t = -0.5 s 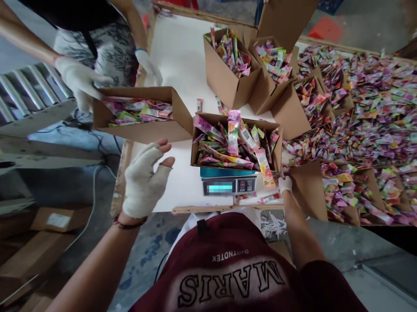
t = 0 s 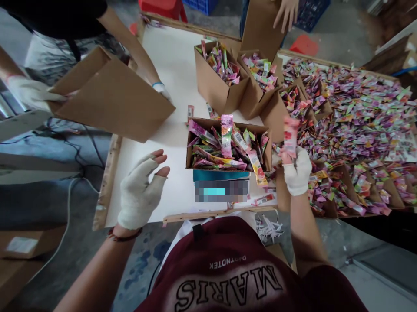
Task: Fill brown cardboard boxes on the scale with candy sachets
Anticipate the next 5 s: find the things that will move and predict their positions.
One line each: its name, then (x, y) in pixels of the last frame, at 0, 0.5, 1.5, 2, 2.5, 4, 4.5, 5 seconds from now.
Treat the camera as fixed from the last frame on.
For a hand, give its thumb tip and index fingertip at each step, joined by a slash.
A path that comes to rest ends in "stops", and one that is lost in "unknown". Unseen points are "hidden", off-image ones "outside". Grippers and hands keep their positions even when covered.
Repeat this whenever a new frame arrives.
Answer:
brown cardboard box of sachets: (229, 146) (229, 146) (229, 146) (229, 146) (229, 146) (118, 120) (124, 104) (124, 104)
pink candy sachet: (290, 139) (229, 148) (229, 148) (229, 148) (229, 148) hidden hidden hidden
left hand: (168, 169)/(167, 158) (166, 172)/(165, 161) (182, 171)/(184, 157) (172, 171)/(172, 158) (185, 168)/(189, 152) (132, 140)/(132, 141) (148, 146)/(135, 127) (170, 194)/(167, 186)
right hand: (282, 156)/(284, 152) (283, 178)/(276, 163) (275, 155)/(269, 157) unknown

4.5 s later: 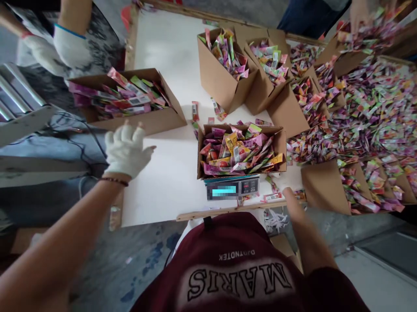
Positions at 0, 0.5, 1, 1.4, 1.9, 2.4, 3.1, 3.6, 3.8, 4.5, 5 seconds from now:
brown cardboard box of sachets: (241, 152) (241, 152) (241, 152) (241, 152) (241, 152) (241, 152) (241, 152) (241, 155) (241, 154) (167, 132) (124, 120)
brown cardboard box of sachets: (336, 186) (336, 186) (336, 186) (336, 186) (336, 186) (336, 186) (336, 186) (336, 186) (336, 186) (345, 183) (321, 159)
bunch of yellow and pink sachets: hidden hidden (228, 142) (322, 136) (329, 160) hidden hidden hidden hidden hidden hidden
left hand: (158, 148)/(143, 128) (183, 195)/(179, 187) (196, 197)/(194, 189) (187, 193)/(185, 187) (222, 165)/(227, 151) (236, 174)/(236, 168) (180, 182)/(183, 177) (211, 178)/(216, 171) (241, 171)/(241, 162) unknown

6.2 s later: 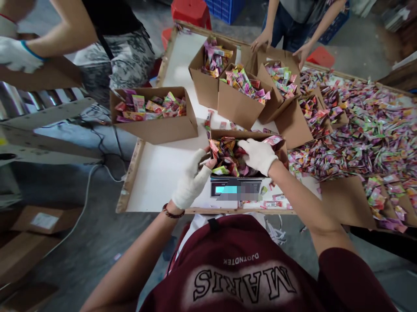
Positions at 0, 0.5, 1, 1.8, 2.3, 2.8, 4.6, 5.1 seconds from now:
pink and green candy sachets: hidden hidden (260, 156) (314, 149) (252, 146) hidden hidden hidden
pink fruit-print candy sachet: hidden hidden hidden hidden hidden hidden (315, 158) (238, 148)
left hand: (215, 161)/(214, 148) (205, 161)/(206, 150) (188, 161)/(187, 148) (203, 162)/(202, 150) (198, 158)/(197, 148) (198, 173)/(192, 166) (209, 183)/(207, 178) (194, 185)/(192, 177)

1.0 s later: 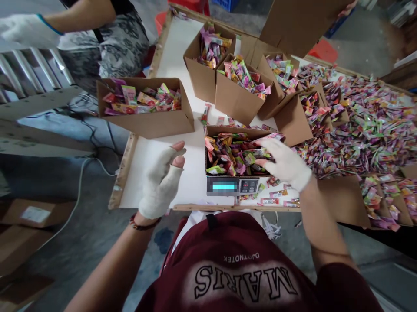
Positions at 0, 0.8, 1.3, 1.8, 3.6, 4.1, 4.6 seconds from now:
pink and green candy sachets: (259, 154) (316, 150) (251, 144) hidden hidden hidden hidden
pink fruit-print candy sachet: hidden hidden hidden hidden (316, 158) (236, 145) hidden
left hand: (183, 159)/(182, 145) (198, 161)/(198, 148) (193, 156)/(192, 145) (194, 171)/(187, 164) (205, 182)/(203, 176) (189, 183)/(187, 175) (232, 169)/(238, 157)
right hand: (260, 160)/(255, 146) (324, 157)/(319, 155) (294, 147)/(294, 131) (281, 164)/(284, 160) (331, 149)/(327, 150) unknown

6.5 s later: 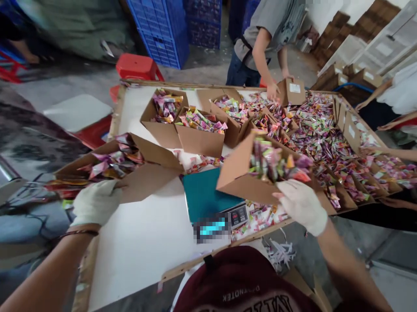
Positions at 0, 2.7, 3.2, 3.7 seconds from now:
brown cardboard box of sachets: (264, 172) (212, 178) stops
left hand: (120, 188)/(118, 189) (192, 254)/(192, 247) (183, 266)/(183, 258) (190, 259)/(188, 252)

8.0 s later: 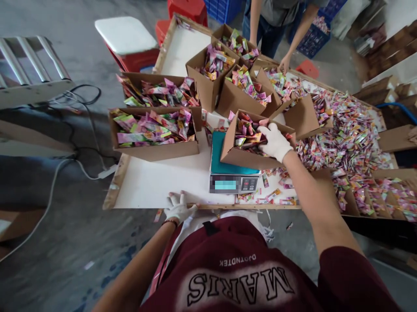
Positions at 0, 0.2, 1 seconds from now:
right hand: (259, 146)/(256, 131) (268, 139)/(260, 136) (293, 159)/(306, 133)

